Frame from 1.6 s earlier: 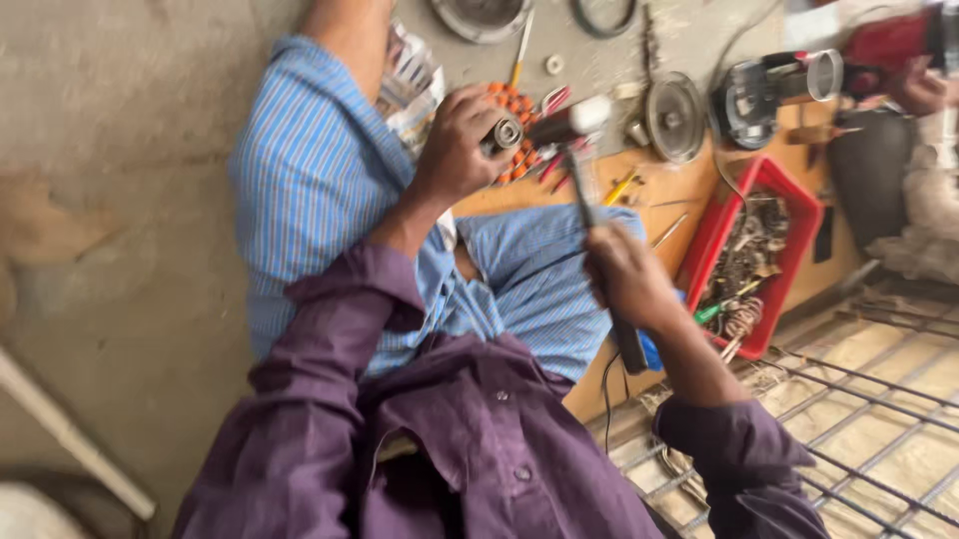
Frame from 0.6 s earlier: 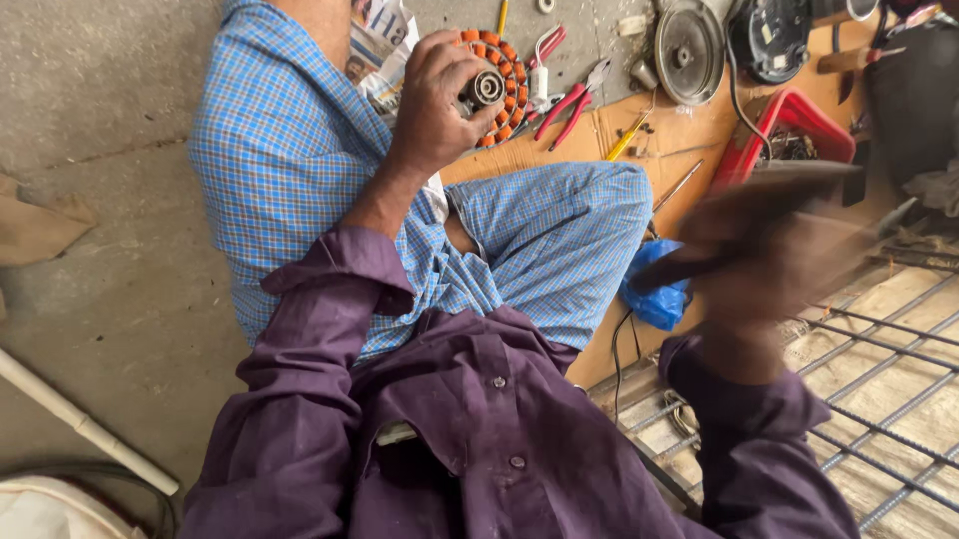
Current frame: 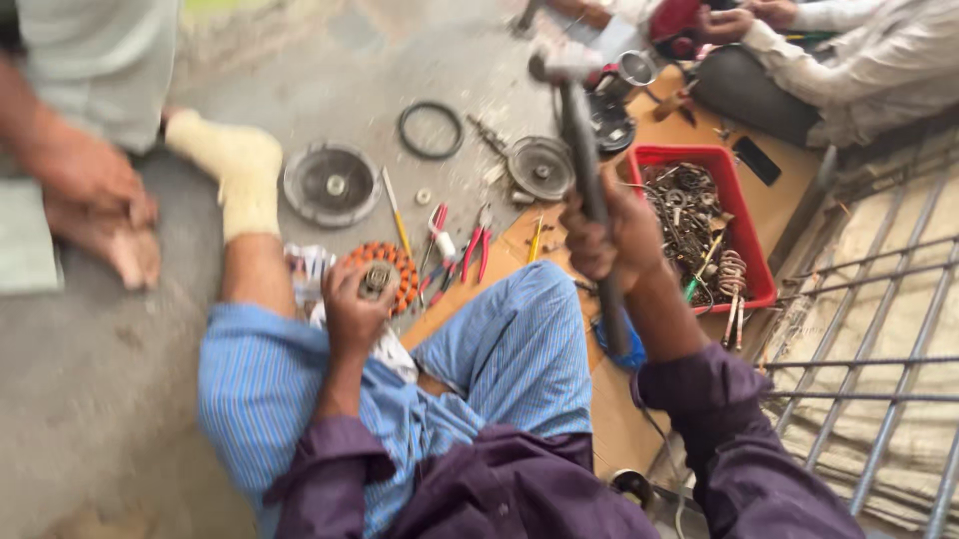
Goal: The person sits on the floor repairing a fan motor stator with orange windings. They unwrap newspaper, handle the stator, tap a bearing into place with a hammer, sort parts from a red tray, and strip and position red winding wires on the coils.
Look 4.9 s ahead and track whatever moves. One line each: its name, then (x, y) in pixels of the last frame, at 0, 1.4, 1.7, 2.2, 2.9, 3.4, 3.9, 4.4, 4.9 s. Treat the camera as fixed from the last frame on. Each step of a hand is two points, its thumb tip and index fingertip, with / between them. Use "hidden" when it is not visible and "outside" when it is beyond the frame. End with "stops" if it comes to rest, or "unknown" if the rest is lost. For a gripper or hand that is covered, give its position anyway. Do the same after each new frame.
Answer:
steel hammer with dark handle: (587, 180) (715, 137) (643, 140) (626, 131) (613, 127) (500, 309) (498, 288) (454, 315) (522, 253)
metal sleeve with bearing: (375, 280) (360, 291) (355, 296) (357, 296) (361, 292) (368, 288) (372, 285) (380, 277) (386, 273)
left hand: (392, 284)/(372, 266) (375, 298)/(357, 276) (373, 305)/(354, 284) (373, 306)/(355, 284) (378, 299)/(357, 276) (384, 295)/(361, 275) (389, 291)/(365, 273) (393, 284)/(371, 267) (399, 280)/(374, 263)
right hand: (611, 170)/(574, 201) (741, 128)/(737, 132) (666, 122)/(665, 126) (641, 101)/(640, 121) (645, 98)/(634, 108) (484, 284)/(480, 272) (501, 286)/(495, 253) (444, 312)/(441, 295) (515, 248)/(507, 249)

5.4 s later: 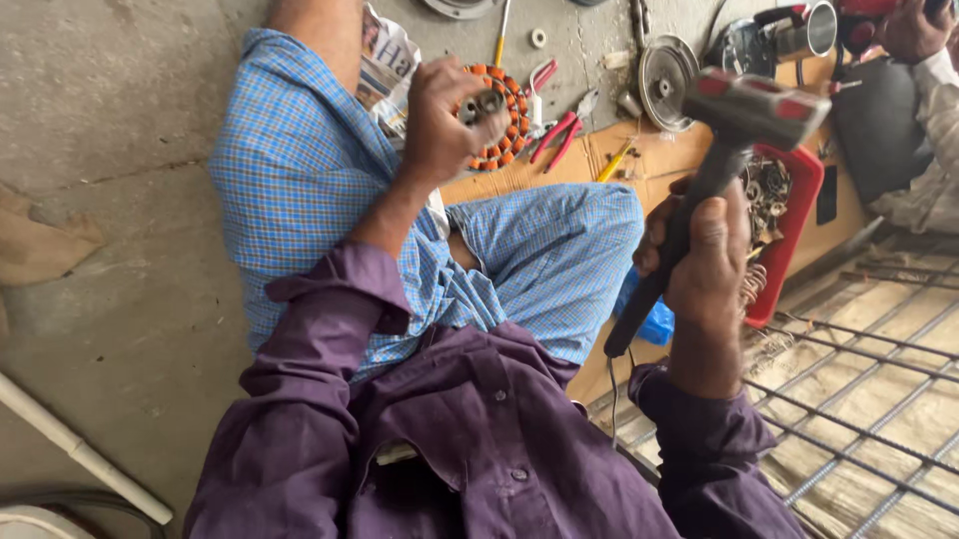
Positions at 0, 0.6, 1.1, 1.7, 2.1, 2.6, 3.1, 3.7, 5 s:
steel hammer with dark handle: (701, 195) (578, 230) (548, 182) (635, 246) (571, 215) (595, 190) (680, 224) (663, 151) (677, 230)
metal sleeve with bearing: (482, 105) (491, 117) (488, 122) (444, 48) (491, 111) (492, 114) (442, 61) (490, 116) (557, 225)
left hand: (501, 117)/(486, 89) (503, 132)/(491, 101) (501, 134)/(494, 99) (467, 70)/(453, 54) (500, 128)/(488, 95) (499, 127)/(487, 98) (464, 77)/(450, 62) (497, 131)/(482, 103) (567, 248)/(559, 201)
right hand: (721, 211)/(686, 200) (574, 211)/(568, 218) (539, 170)/(542, 163) (645, 226)/(628, 229) (565, 196)/(564, 205) (585, 160)/(583, 184) (688, 205)/(675, 219) (650, 164)/(632, 160) (649, 181)/(624, 176)

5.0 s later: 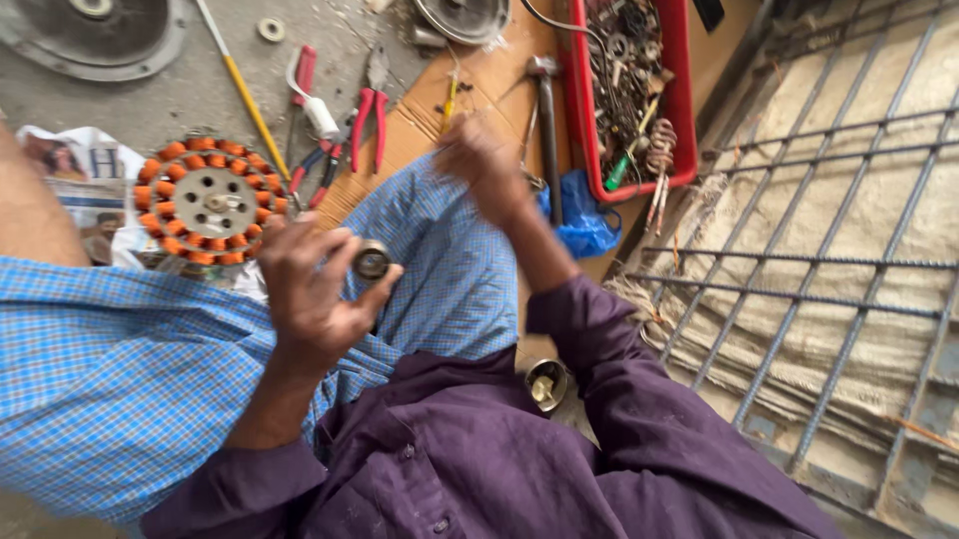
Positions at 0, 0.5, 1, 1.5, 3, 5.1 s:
metal sleeve with bearing: (370, 262) (621, 114) hidden hidden hidden hidden
fan stator with orange windings: (211, 202) (211, 202) (211, 202) (250, 369) (211, 190) (214, 194)
left hand: (400, 275)/(352, 239) (308, 242)/(166, 168) (287, 211)/(156, 137) (141, 415)/(256, 307) (184, 238)/(203, 208) (361, 309)/(343, 287)
right hand: (471, 126)/(446, 131) (666, 127)/(602, 125) (386, 216)/(392, 190) (372, 249)/(367, 227) (244, 190)/(227, 145) (469, 84)/(485, 56)

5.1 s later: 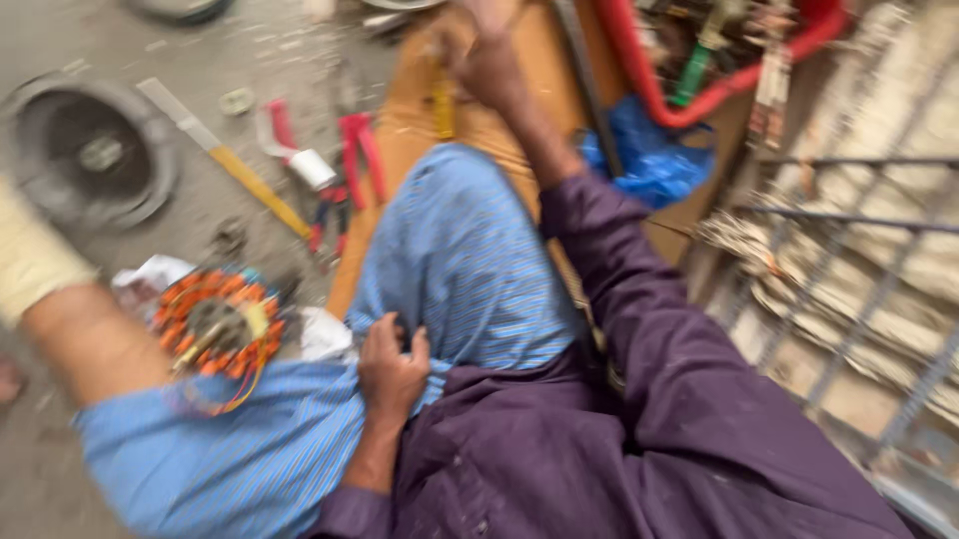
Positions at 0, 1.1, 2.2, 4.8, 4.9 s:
small silver fan cover: (397, 6) (397, 6) outside hidden hidden
left hand: (420, 333)/(398, 317) (434, 349)/(416, 313) (441, 335)/(424, 310) (456, 308)/(446, 301) (460, 305)/(449, 298)
right hand: (451, 53)/(453, 12) outside outside unknown

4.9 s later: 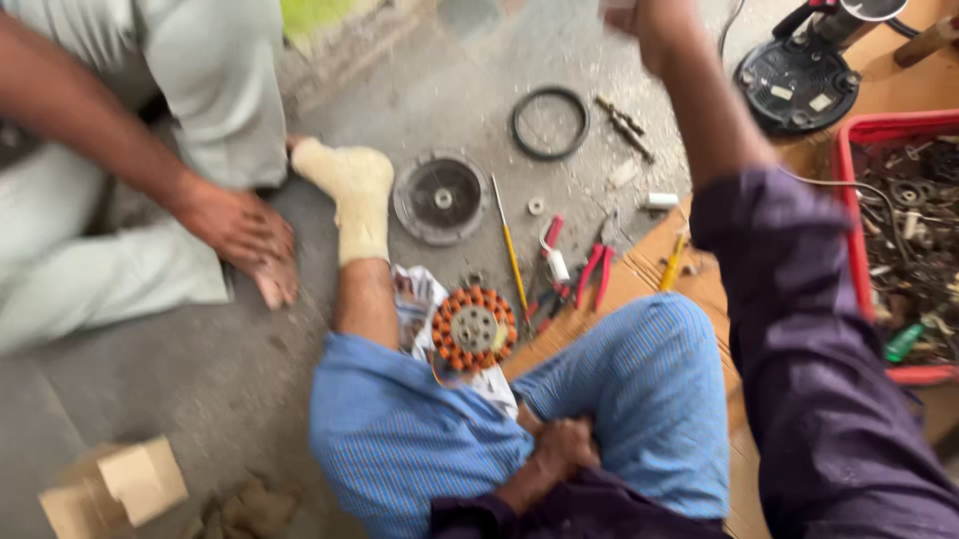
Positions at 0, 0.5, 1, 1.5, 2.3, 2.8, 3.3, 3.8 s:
round black appliance base: (794, 84) hidden hidden hidden hidden (813, 114) (800, 116) (800, 116)
wooden test board with cord: hidden hidden hidden hidden hidden hidden (737, 55) (700, 107)
left hand: (595, 440)/(587, 430) (604, 449)/(600, 436) (475, 381)/(467, 365) (471, 380)/(467, 359) (538, 443)/(535, 427) (578, 394)/(574, 387) (700, 205)/(703, 214) (749, 281)/(750, 294)

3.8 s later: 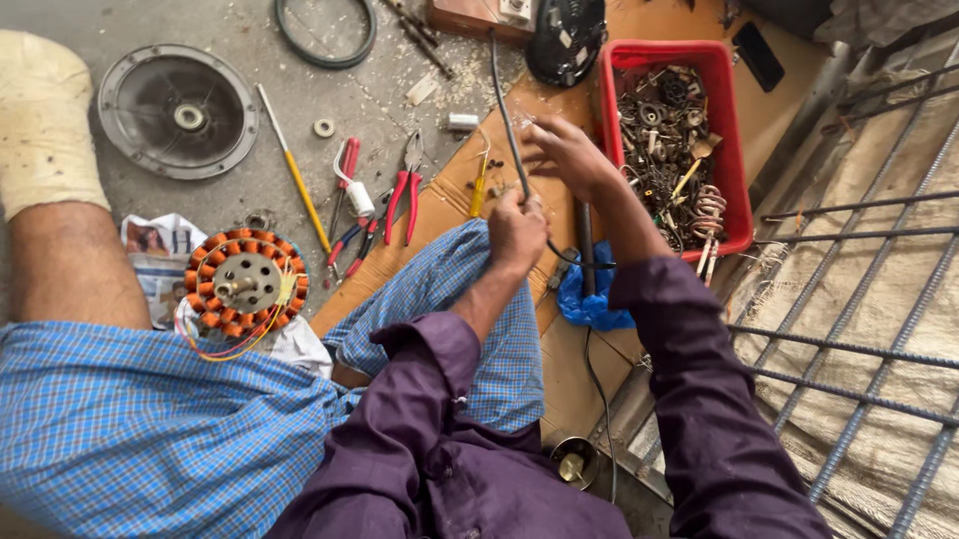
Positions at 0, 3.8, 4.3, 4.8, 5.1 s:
round black appliance base: (566, 36) hidden hidden (532, 113) (532, 113)
wooden test board with cord: (482, 12) (372, 163) (372, 163) (372, 163) hidden
red test lead wires: hidden (285, 421) (292, 401) (260, 390) (329, 374)
left hand: (537, 195)/(539, 207) (280, 438)/(301, 439) (297, 406)/(323, 386) (252, 394)/(276, 390) (317, 382)/(338, 387)

